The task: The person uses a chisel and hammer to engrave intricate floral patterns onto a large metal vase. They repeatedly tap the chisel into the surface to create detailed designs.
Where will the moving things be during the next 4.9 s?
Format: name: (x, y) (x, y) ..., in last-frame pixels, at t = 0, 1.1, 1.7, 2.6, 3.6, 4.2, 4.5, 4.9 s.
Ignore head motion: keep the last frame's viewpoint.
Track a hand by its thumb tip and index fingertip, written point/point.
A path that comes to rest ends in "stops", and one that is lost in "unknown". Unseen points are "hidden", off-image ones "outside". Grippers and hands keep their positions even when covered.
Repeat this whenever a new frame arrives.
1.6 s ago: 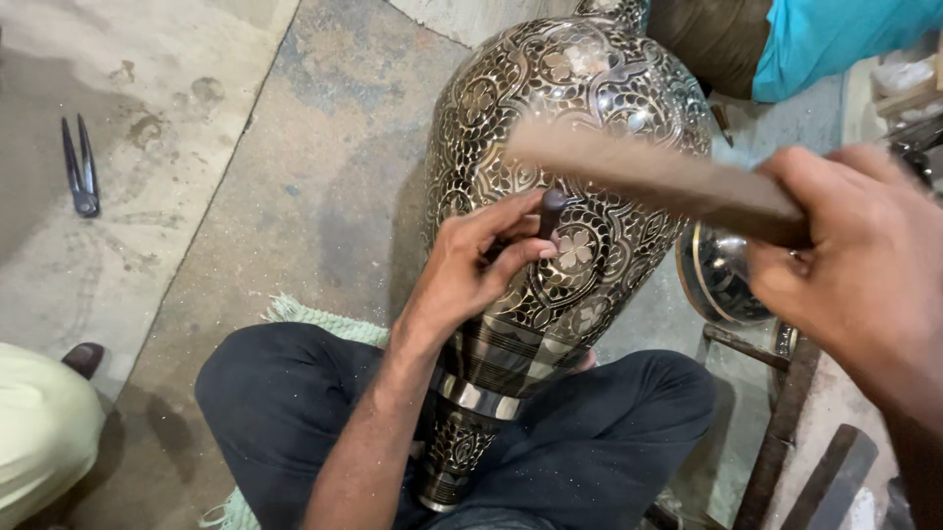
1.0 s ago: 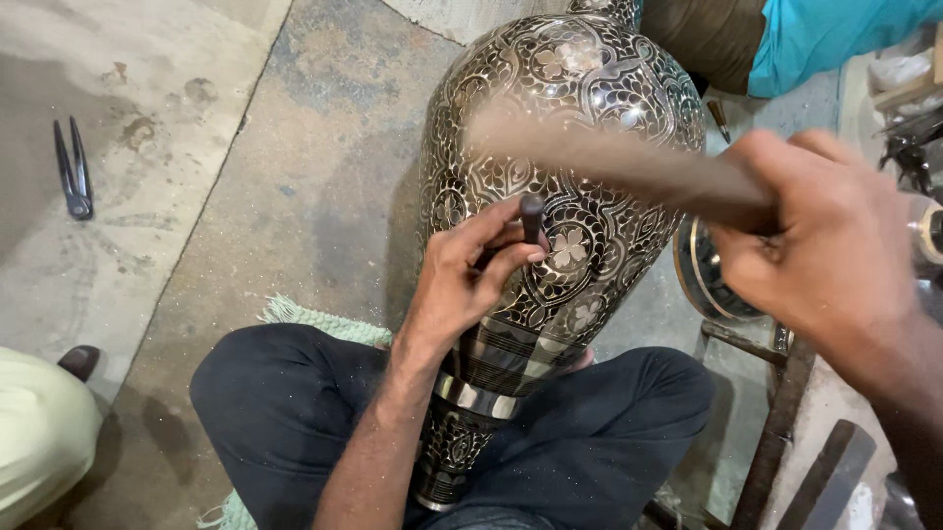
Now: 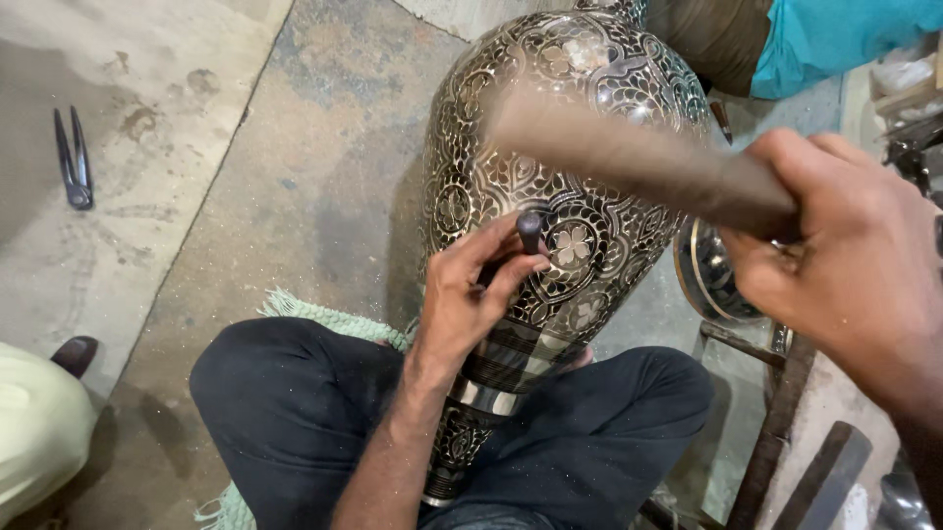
small dark chisel: (529, 238) (493, 267) (489, 273) (480, 316) (480, 324) (490, 296) (384, 244) (596, 229)
wooden stick mallet: (666, 168) (603, 227) (593, 231) (582, 263) (583, 270) (640, 256) (639, 228) (720, 329)
left hand: (534, 258)/(528, 216) (513, 258)/(511, 245) (511, 266)/(505, 258) (509, 276)/(507, 256) (509, 291)/(505, 269) (517, 287)/(504, 266) (427, 246)/(405, 223) (587, 262)/(604, 205)
right hand: (754, 239)/(755, 186) (734, 249)/(724, 204) (724, 246)/(718, 204) (712, 238)/(702, 210) (684, 229)/(690, 227) (691, 235)/(682, 218) (722, 273)/(721, 242) (655, 353)/(670, 348)

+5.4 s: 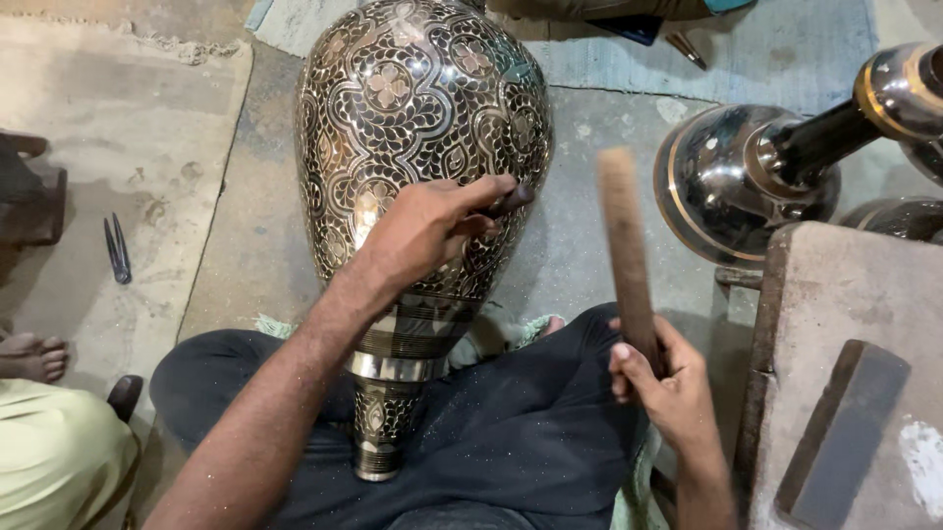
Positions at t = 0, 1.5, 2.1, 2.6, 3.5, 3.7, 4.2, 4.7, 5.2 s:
large engraved metal vase: (421, 168) (421, 168) (421, 168) (421, 168) (421, 168) (420, 195) (433, 202) (427, 196) (351, 156)
small dark chisel: (505, 203) (487, 203) (478, 210) (464, 214) (211, 187) (258, 202) (297, 212) (287, 217) (283, 170)
wooden stick mallet: (629, 265) (618, 184) (588, 190) (546, 214) (604, 146) (579, 173) (584, 174) (602, 157) (676, 159)
left hand: (491, 225)/(514, 185) (465, 224)/(490, 183) (463, 231)/(473, 195) (451, 232)/(460, 201) (238, 178)/(216, 175) (251, 187)/(267, 185) (280, 200)/(309, 203) (284, 202)/(290, 200) (295, 186)/(279, 142)
right hand: (619, 348)/(618, 328) (620, 275)/(633, 243) (621, 276)/(631, 249) (615, 273)/(624, 248) (567, 210)/(565, 176) (559, 202)/(549, 186) (565, 201)/(552, 197) (576, 201)/(570, 176) (632, 232)/(636, 205)

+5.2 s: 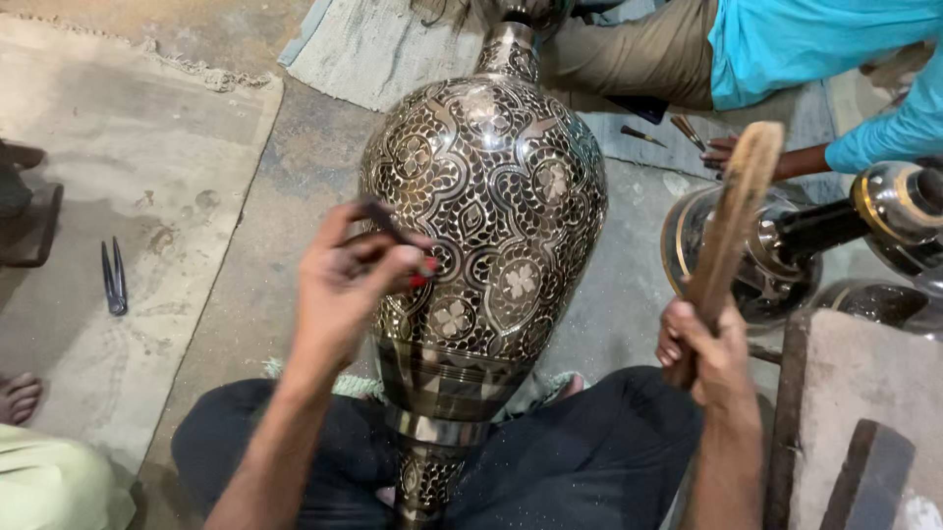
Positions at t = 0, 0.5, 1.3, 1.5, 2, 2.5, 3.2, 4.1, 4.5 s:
small dark chisel: (393, 233) (505, 250) (519, 257) (519, 261) (523, 266) (515, 271) (501, 281) (495, 277) (493, 280)
wooden stick mallet: (722, 250) (791, 263) (698, 225) (632, 259) (675, 206) (605, 253) (588, 260) (612, 219) (590, 225)
left hand: (406, 249)/(389, 206) (503, 278)/(504, 223) (497, 284)/(521, 231) (501, 283)/(525, 239) (513, 290)/(523, 246) (509, 291)/(513, 246) (507, 299)/(504, 261) (495, 298)/(495, 263) (498, 298)/(491, 267)
right hand: (682, 309)/(680, 283) (736, 346)/(737, 316) (692, 314)/(698, 296) (691, 303)/(700, 271) (670, 282)/(689, 271) (664, 286)/(677, 266) (665, 285)/(669, 259) (659, 279)/(662, 253) (657, 280)/(657, 254)

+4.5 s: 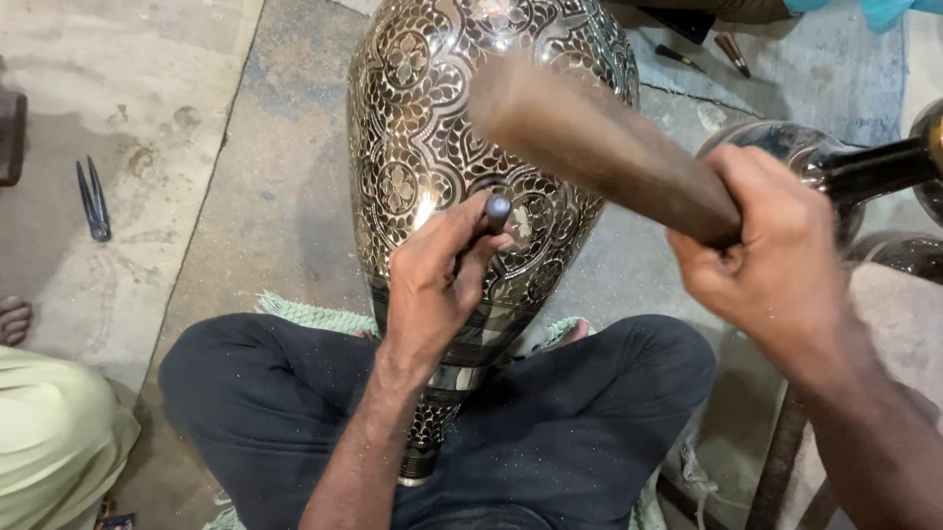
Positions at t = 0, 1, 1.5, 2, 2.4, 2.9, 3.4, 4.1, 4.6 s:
small dark chisel: (497, 216) (486, 231) (482, 246) (468, 250) (465, 244) (466, 286) (472, 268) (402, 235) (497, 202)
wooden stick mallet: (616, 155) (579, 176) (555, 209) (545, 198) (542, 203) (541, 247) (541, 213) (602, 202) (642, 214)
left hand: (501, 237)/(495, 200) (495, 243)/(491, 228) (494, 248)/(486, 225) (483, 252)/(479, 234) (480, 251)/(477, 244) (484, 256)/(477, 248) (491, 262)/(480, 250) (440, 250)/(422, 225) (496, 220)/(495, 174)
right hand: (687, 225)/(692, 194) (673, 217)/(681, 195) (689, 217)/(681, 192) (673, 225)/(672, 208) (665, 224)/(668, 215) (672, 227)/(668, 217) (674, 238)/(670, 225) (676, 250)/(682, 228) (682, 292)/(712, 276)

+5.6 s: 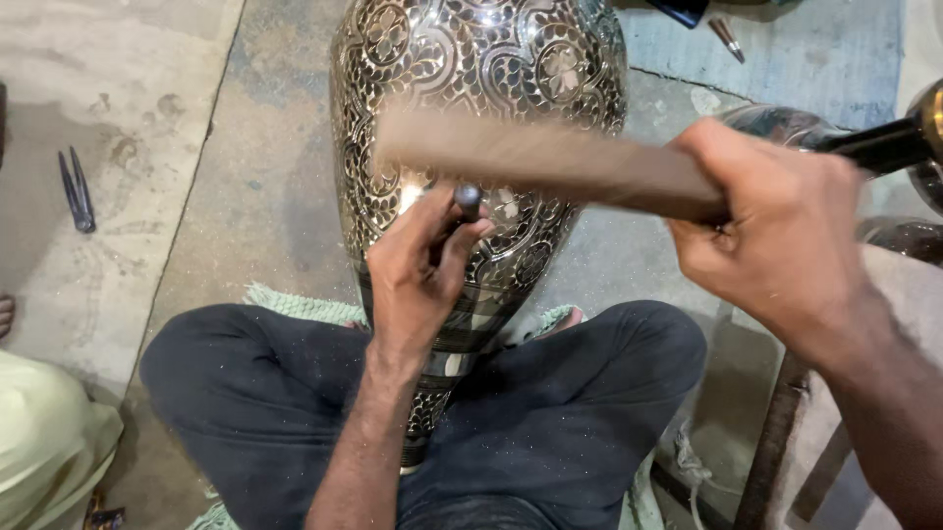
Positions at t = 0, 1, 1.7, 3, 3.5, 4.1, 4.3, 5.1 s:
large engraved metal vase: (471, 150) (471, 150) (471, 150) (471, 150) (471, 150) (471, 150) (471, 150) (487, 113)
small dark chisel: (467, 205) (454, 209) (452, 237) (446, 274) (461, 271) (203, 151) (233, 132) (278, 96)
wooden stick mallet: (567, 165) (553, 159) (555, 197) (535, 220) (555, 232) (512, 490) hidden hidden
left hand: (476, 219)/(466, 183) (467, 224)/(457, 199) (470, 224)/(462, 211) (469, 241)/(461, 233) (477, 250)/(474, 243) (231, 153)/(205, 142) (252, 121)/(241, 126) (318, 105)/(392, 104)
right hand: (692, 194)/(692, 166) (670, 198)/(671, 182) (690, 191)/(683, 176) (661, 215)/(658, 203) (669, 220)/(663, 206) (572, 493)/(547, 471) (538, 500)/(519, 484) (673, 104)/(627, 95)

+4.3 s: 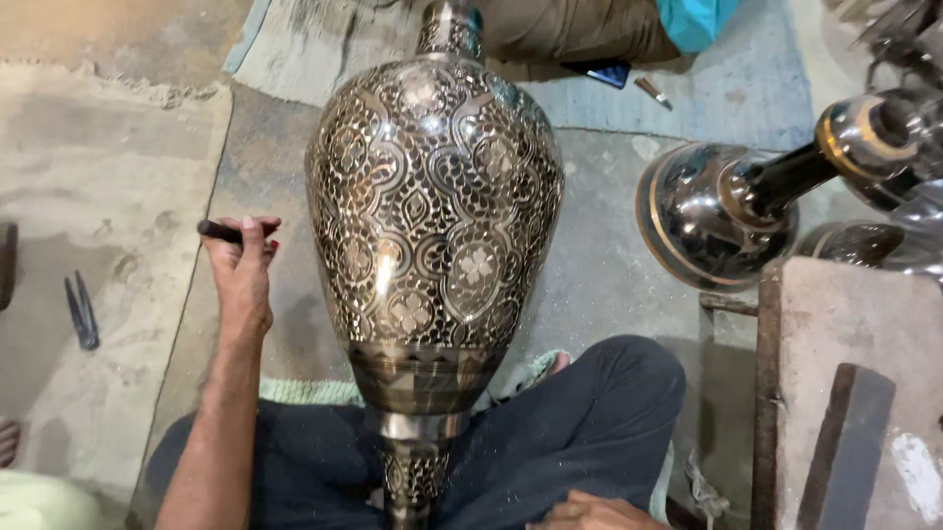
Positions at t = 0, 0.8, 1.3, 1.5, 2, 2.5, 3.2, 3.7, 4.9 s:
large engraved metal vase: (432, 228) (449, 184) (444, 152) (442, 170) (451, 216) (444, 196) (435, 213) stops
small dark chisel: (233, 233) (270, 198) (296, 173) (292, 171) (331, 215) (294, 176) (245, 296) (286, 228) (389, 211)
left hand: (249, 221)/(239, 226) (305, 198)/(371, 185) (271, 178)/(305, 177) (272, 171)/(299, 173) (310, 222)/(362, 205) (279, 179)/(308, 180) (251, 309)/(245, 283) (302, 245)/(297, 205) (398, 239)/(374, 184)
right hand: outside/(539, 528) (613, 152)/(574, 148) (565, 163)/(519, 169) (553, 179)/(515, 185) (619, 172)/(572, 169) (526, 187)/(495, 192) (586, 303)/(583, 290) (596, 468)/(578, 455) (616, 191)/(624, 154)

